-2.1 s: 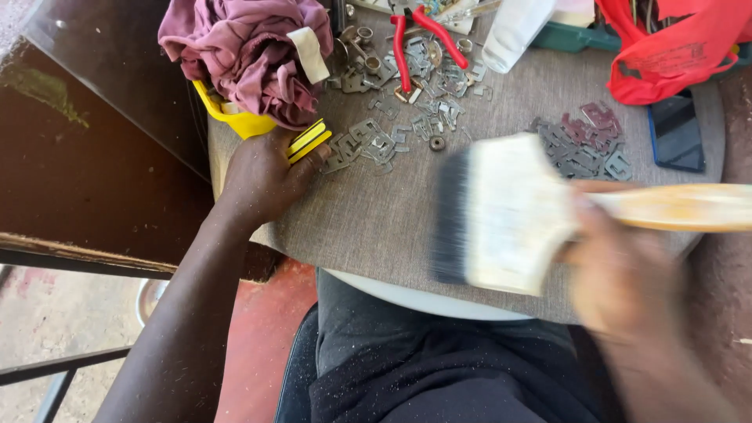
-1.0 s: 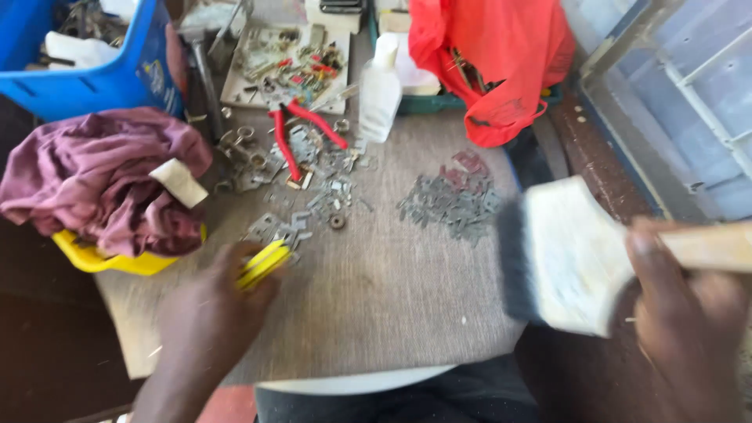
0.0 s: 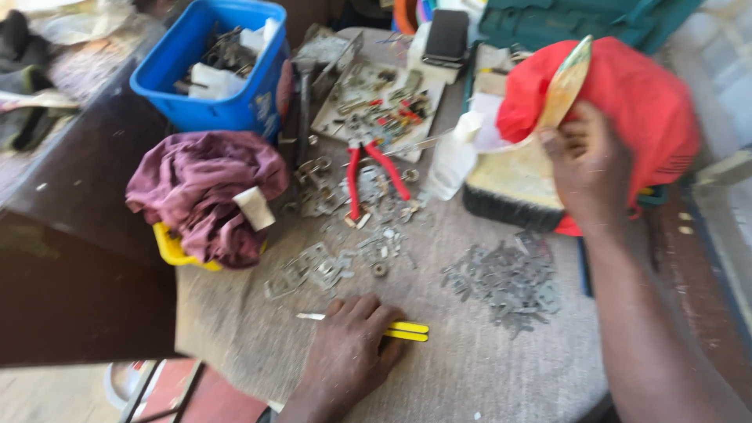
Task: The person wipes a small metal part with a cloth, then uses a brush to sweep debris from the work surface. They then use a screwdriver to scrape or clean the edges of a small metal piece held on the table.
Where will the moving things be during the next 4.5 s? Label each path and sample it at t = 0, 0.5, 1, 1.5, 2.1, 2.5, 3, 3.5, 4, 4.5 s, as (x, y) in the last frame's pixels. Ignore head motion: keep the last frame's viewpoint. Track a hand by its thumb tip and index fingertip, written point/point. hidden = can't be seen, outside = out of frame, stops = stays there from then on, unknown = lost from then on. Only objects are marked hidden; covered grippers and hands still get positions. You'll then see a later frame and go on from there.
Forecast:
yellow and black flathead screwdriver: (376, 328) (394, 332) (459, 289) (433, 333) (463, 323) (472, 342) (479, 347) (476, 353) (469, 356) (452, 380)
small flat notched metal plate: hidden hidden hidden hidden (360, 296) (362, 321) (384, 323) (382, 326) (393, 331) (394, 331)
left hand: (400, 338)/(402, 324) (402, 347)/(403, 320) (322, 278)/(313, 256) (329, 280)/(327, 257) (362, 299)/(362, 294) (351, 324)/(368, 298) (387, 324)/(392, 310) (371, 322)/(374, 314) (386, 338)/(375, 336) (389, 335)/(373, 344)
right hand: (543, 132)/(570, 108) (407, 354)/(405, 312) (490, 288)/(483, 282) (451, 327)/(451, 319) (492, 324)/(464, 313) (461, 343)/(471, 334) (449, 339)/(467, 336) (434, 346)/(439, 338) (424, 354)/(428, 347) (420, 360)/(418, 354)

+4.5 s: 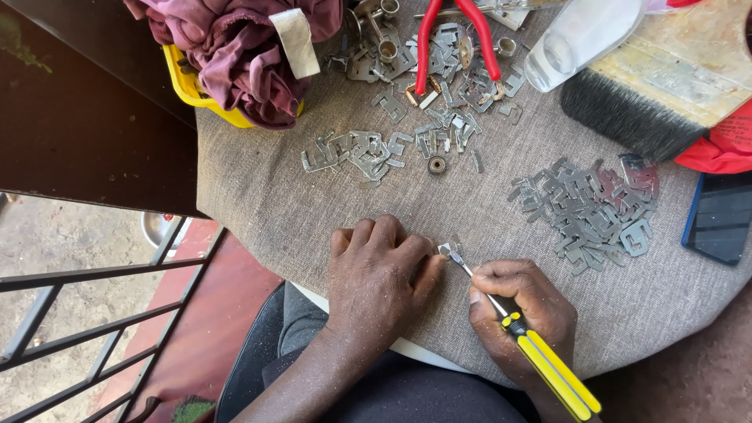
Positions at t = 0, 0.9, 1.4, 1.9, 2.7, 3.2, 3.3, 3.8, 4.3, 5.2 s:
yellow and black flathead screwdriver: (512, 322) (512, 320) (508, 314) (517, 314) (518, 323) (517, 320) (515, 320) (512, 318) (519, 310) (501, 311)
right hand: (474, 290)/(476, 283) (470, 283)/(477, 285) (470, 278)/(476, 278) (472, 279)/(477, 281) (473, 285)/(482, 288) (471, 283)/(480, 286) (470, 284)/(479, 284) (469, 283)/(478, 284) (475, 275)/(482, 275) (464, 273)/(470, 274)

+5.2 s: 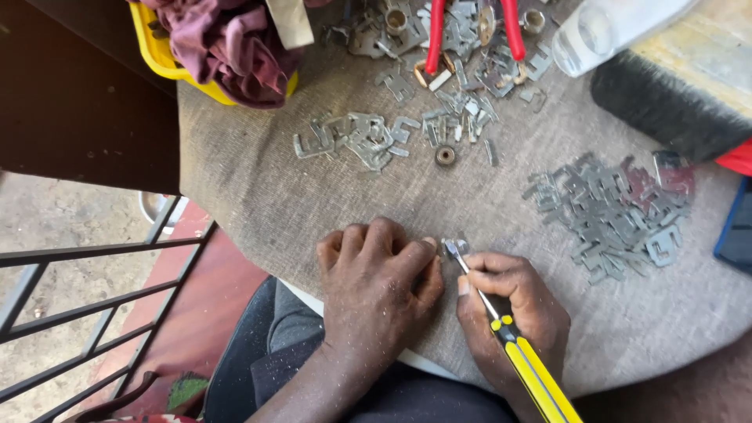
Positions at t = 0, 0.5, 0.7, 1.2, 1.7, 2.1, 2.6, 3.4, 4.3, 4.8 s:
yellow and black flathead screwdriver: (503, 325) (516, 324) (512, 333) (508, 334) (511, 324) (543, 338) (542, 312) (522, 314) (524, 299) (539, 321)
right hand: (464, 281)/(470, 283) (471, 280)/(475, 279) (466, 290)/(473, 290) (462, 290)/(472, 293) (466, 281)/(475, 283) (494, 286)/(506, 287) (491, 273)/(492, 266) (474, 277)/(471, 270) (476, 263)/(474, 256) (488, 281)/(487, 274)

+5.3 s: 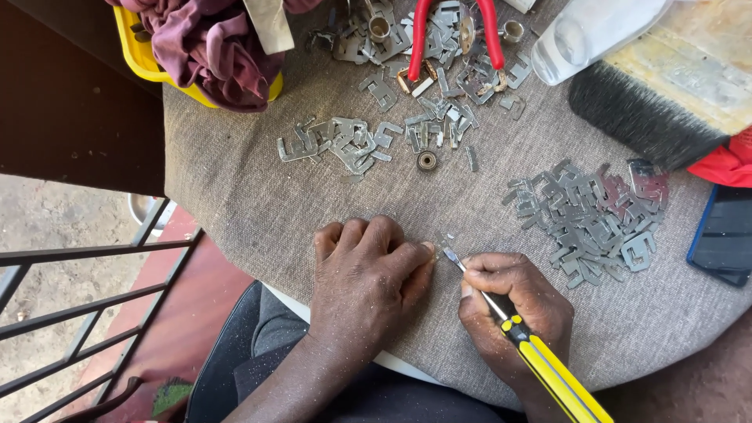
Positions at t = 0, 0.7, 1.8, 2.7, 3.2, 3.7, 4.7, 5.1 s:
yellow and black flathead screwdriver: (513, 325) (513, 320) (512, 312) (576, 322) (501, 327) (516, 337) (526, 336) (518, 334)
left hand: (433, 256)/(426, 259) (437, 257)/(422, 268) (437, 264)/(427, 265) (430, 270)/(437, 239) (432, 257)/(433, 237) (434, 259)/(429, 239) (432, 262)/(417, 242) (432, 264)/(421, 245)
right hand: (466, 284)/(467, 281) (466, 282)/(467, 276) (470, 273)/(468, 269) (528, 271)/(535, 264) (457, 293)/(457, 286) (466, 299)/(470, 296) (476, 300)/(477, 297) (469, 295)/(473, 294)

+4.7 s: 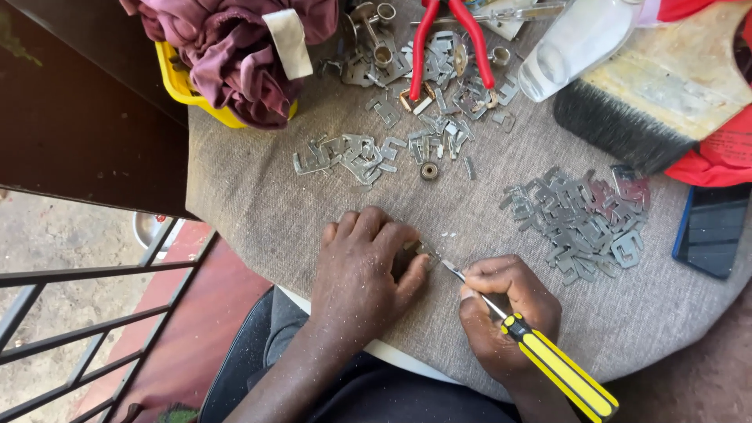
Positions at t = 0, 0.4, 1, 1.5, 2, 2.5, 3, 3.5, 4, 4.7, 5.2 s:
yellow and black flathead screwdriver: (515, 323) (507, 322) (521, 328) (492, 321) (492, 322) (543, 330) (553, 322) (541, 312) (497, 316) (494, 299) (501, 302)
left hand: (427, 260)/(412, 242) (427, 262)/(416, 245) (428, 259)/(402, 256) (425, 254)/(416, 255) (419, 253)/(410, 258) (421, 251)/(418, 243) (406, 253)/(403, 264) (414, 267)/(416, 244) (420, 254)/(408, 256) (421, 248)/(402, 260) (426, 255)/(407, 269)
right hand: (468, 292)/(469, 289) (461, 289)/(465, 286) (471, 290)/(474, 291) (451, 286)/(454, 279) (456, 287)/(456, 283) (490, 284)/(495, 284) (505, 274)/(514, 274) (487, 275)/(493, 269) (453, 284)/(453, 278) (451, 267)/(450, 263) (455, 273)/(453, 266)

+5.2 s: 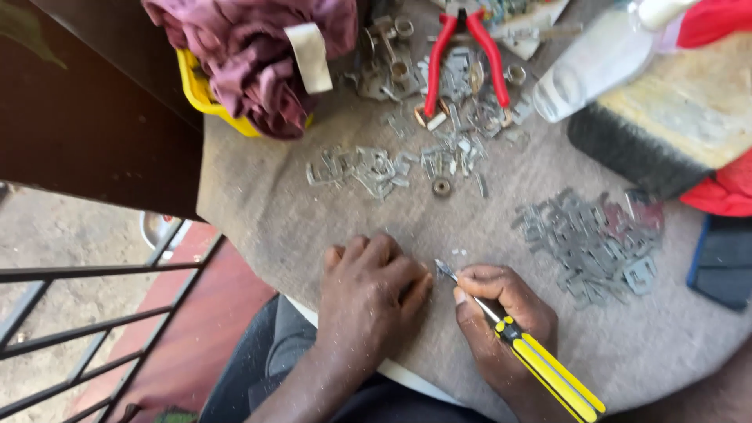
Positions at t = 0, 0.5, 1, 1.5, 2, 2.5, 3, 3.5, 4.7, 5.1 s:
yellow and black flathead screwdriver: (506, 328) (507, 329) (510, 330) (507, 329) (509, 336) (494, 341) (505, 342) (508, 339) (498, 339) (497, 346)

